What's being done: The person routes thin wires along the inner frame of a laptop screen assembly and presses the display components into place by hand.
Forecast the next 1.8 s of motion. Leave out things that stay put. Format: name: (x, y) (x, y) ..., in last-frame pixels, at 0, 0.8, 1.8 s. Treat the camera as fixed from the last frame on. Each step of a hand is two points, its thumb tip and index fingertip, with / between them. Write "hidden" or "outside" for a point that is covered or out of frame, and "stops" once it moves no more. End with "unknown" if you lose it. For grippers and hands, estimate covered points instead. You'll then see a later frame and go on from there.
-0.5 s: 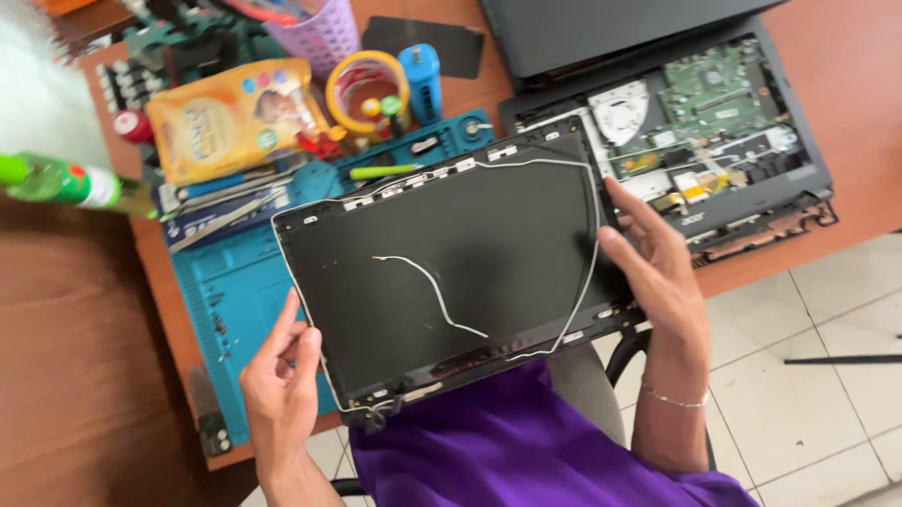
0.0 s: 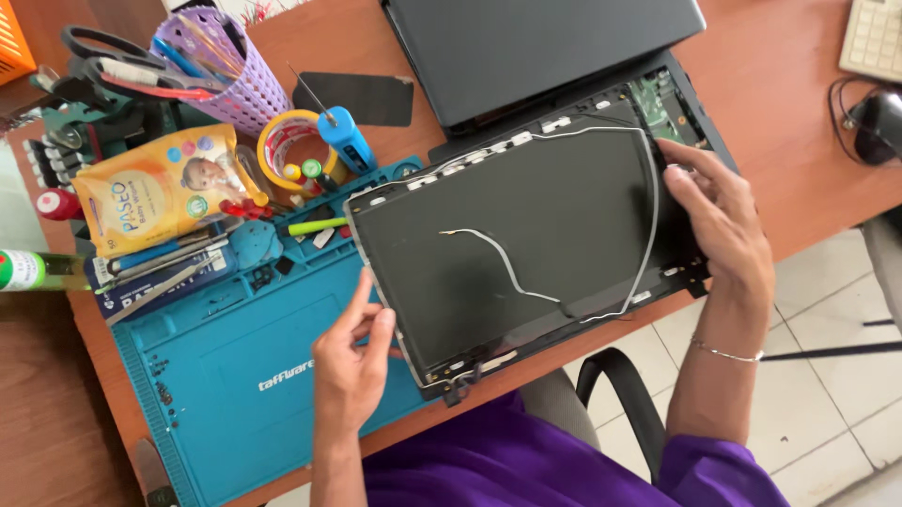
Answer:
laptop screen assembly with white wires: (521, 242) (575, 189) (570, 186)
left hand: (391, 313)/(370, 269) (465, 249)/(446, 203) (464, 249)/(450, 205)
right hand: (667, 171)/(660, 146) (705, 126)/(704, 102) (680, 117)/(698, 79)

